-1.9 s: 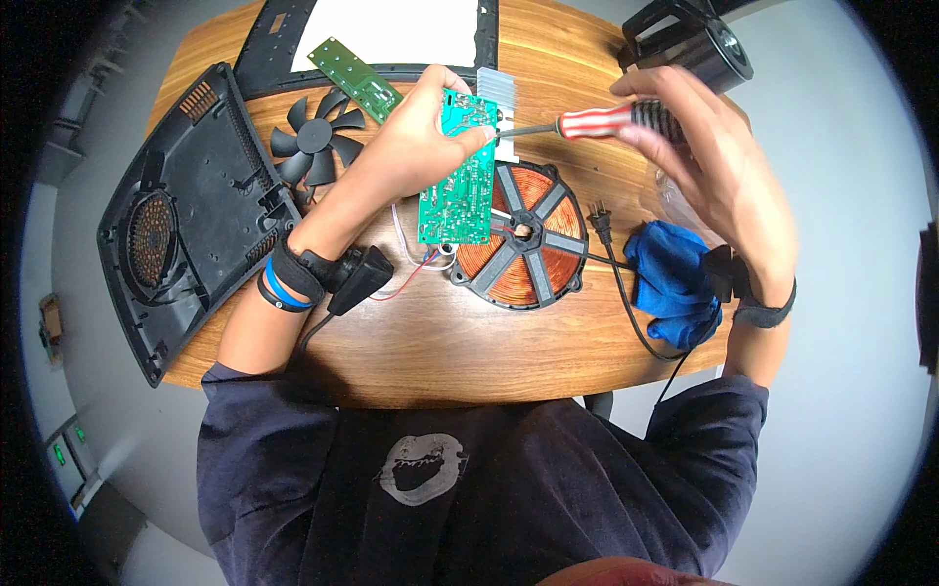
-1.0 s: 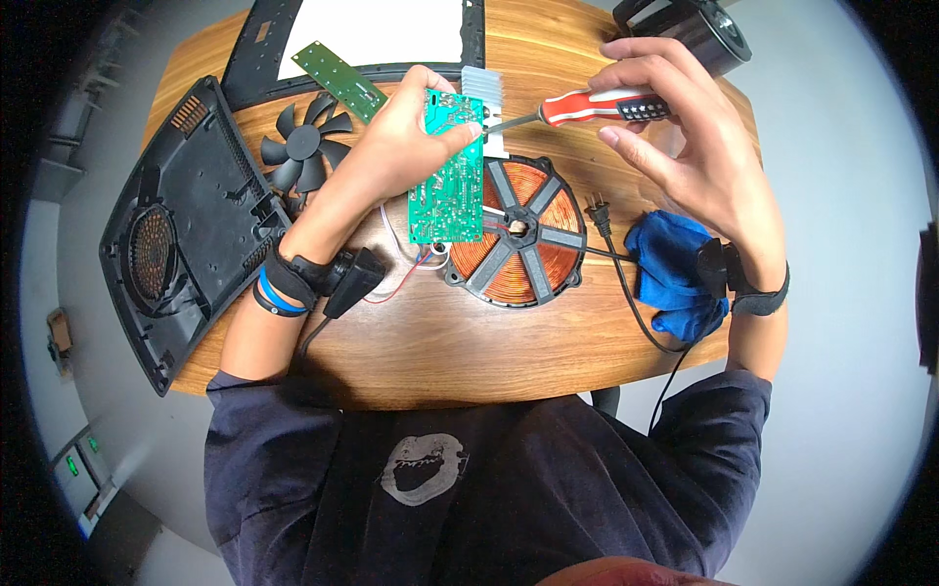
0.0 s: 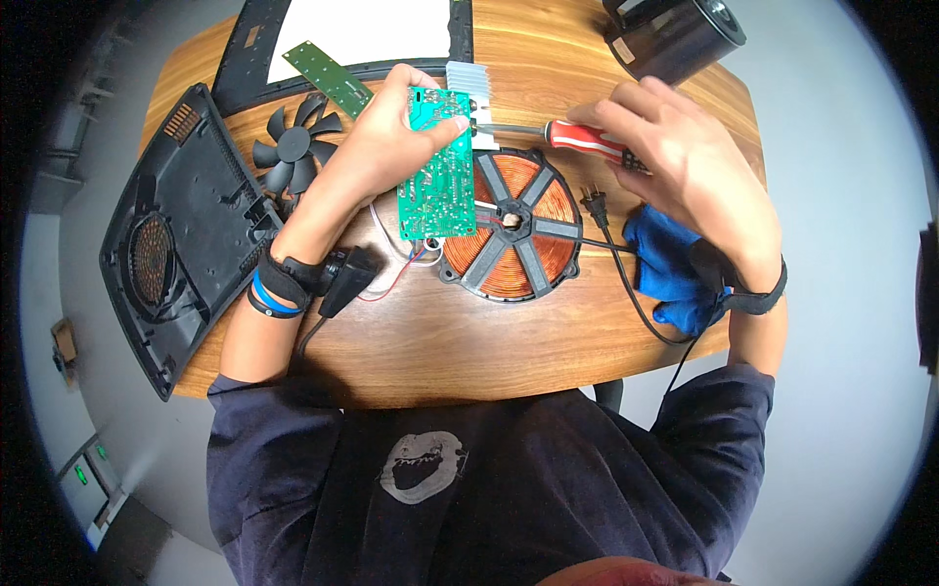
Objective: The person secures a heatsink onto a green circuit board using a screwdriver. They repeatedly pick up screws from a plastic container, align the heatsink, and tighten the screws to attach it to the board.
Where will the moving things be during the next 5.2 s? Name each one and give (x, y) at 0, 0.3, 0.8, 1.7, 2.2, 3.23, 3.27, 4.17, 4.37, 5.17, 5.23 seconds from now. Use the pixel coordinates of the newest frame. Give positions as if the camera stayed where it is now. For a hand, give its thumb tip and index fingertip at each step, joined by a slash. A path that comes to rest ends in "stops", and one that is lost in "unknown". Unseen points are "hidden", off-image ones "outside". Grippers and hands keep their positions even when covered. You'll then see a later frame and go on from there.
green circuit board with heatsink: (437, 163) (437, 164) (436, 165) (439, 165) (433, 167) (410, 173) (410, 174) (413, 175) (417, 175) (444, 170) (445, 170)
red and white handled screwdriver: (574, 136) (577, 149) (604, 155) hidden hidden (588, 174) (588, 174) (588, 174) (588, 174) (588, 174) hidden
left hand: (461, 122)/(440, 97) (460, 121)/(440, 98) (458, 123)/(440, 99) (463, 125)/(443, 103) (460, 126)/(440, 101) (429, 137)/(414, 108) (428, 138)/(414, 108) (430, 141)/(416, 107) (440, 140)/(422, 109) (475, 133)/(455, 96) (474, 133)/(455, 95)
right hand: (612, 156)/(601, 125) (605, 172)/(616, 143) (622, 174)/(635, 153) (540, 129)/(545, 107) (520, 123)/(529, 111) (684, 167)/(684, 152) (684, 167)/(684, 151) (665, 167)/(671, 158) (678, 158)/(684, 149) (545, 129)/(544, 111) (533, 130)/(530, 110)

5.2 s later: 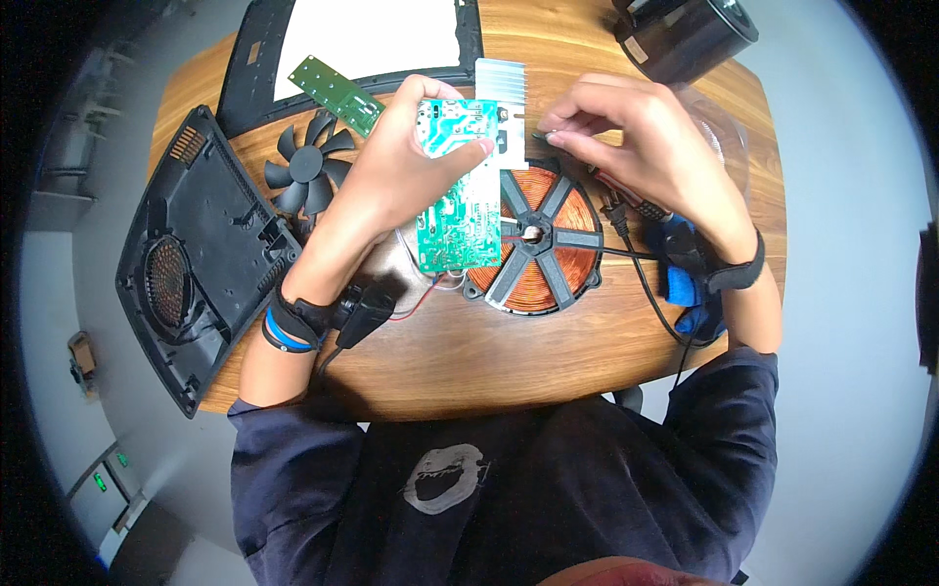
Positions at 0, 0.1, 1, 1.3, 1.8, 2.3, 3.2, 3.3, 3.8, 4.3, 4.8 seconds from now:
red and white handled screwdriver: (605, 177) hidden hidden hidden hidden hidden hidden hidden (607, 173) (625, 135) (599, 108)
small metal screw: (538, 133) (534, 135) (503, 144) (504, 141) (506, 146) hidden hidden hidden hidden hidden (492, 134)
right hand: (561, 140)/(559, 121) (548, 141)/(545, 121) (521, 149)/(528, 134) (523, 150)/(530, 135) (520, 153)/(529, 138) (524, 155)/(524, 141) (540, 146)/(544, 127) (555, 143)/(562, 124) (630, 192)/(632, 167) (659, 159)/(657, 134) (659, 121)/(628, 84)

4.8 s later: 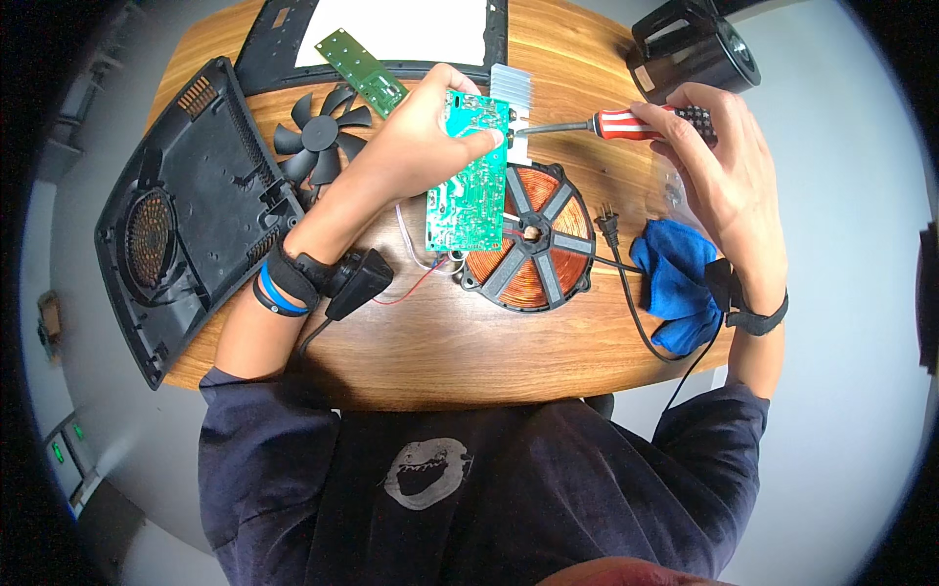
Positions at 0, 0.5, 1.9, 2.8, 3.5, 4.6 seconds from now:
small metal screw: (512, 133) (513, 136) (512, 135) (513, 138) (505, 116) (507, 127)
left hand: (493, 136)/(476, 102) (494, 135)/(478, 103) (493, 139)/(476, 104) (492, 138)/(476, 105) (501, 134)/(503, 128) (501, 138)/(500, 134)
right hand: (666, 144)/(646, 108) (678, 147)/(643, 110) (686, 144)/(642, 105) (680, 146)/(647, 108) (659, 135)/(646, 95) (670, 136)/(646, 98)

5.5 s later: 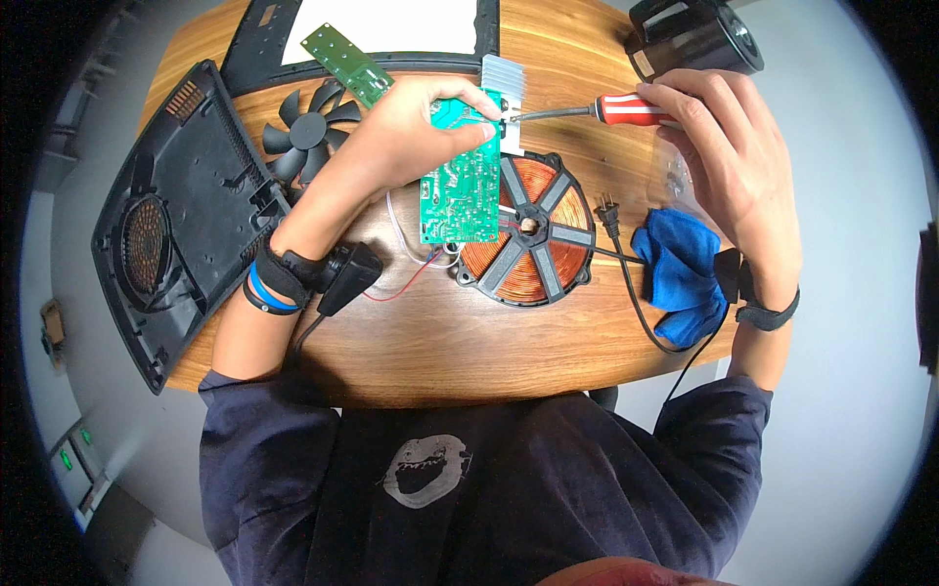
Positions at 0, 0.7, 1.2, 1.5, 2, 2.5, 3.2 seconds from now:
red and white handled screwdriver: (621, 110) (619, 114) (605, 115) (591, 116) (587, 116) (584, 118) (593, 102)
left hand: (489, 136)/(494, 120) (488, 141)/(474, 134) stops
right hand: (671, 125)/(654, 88) (666, 131)/(645, 88) (657, 132)/(632, 89) (644, 142)/(623, 96) (638, 151)/(608, 104) (596, 123)/(629, 86) (620, 134)/(665, 83)

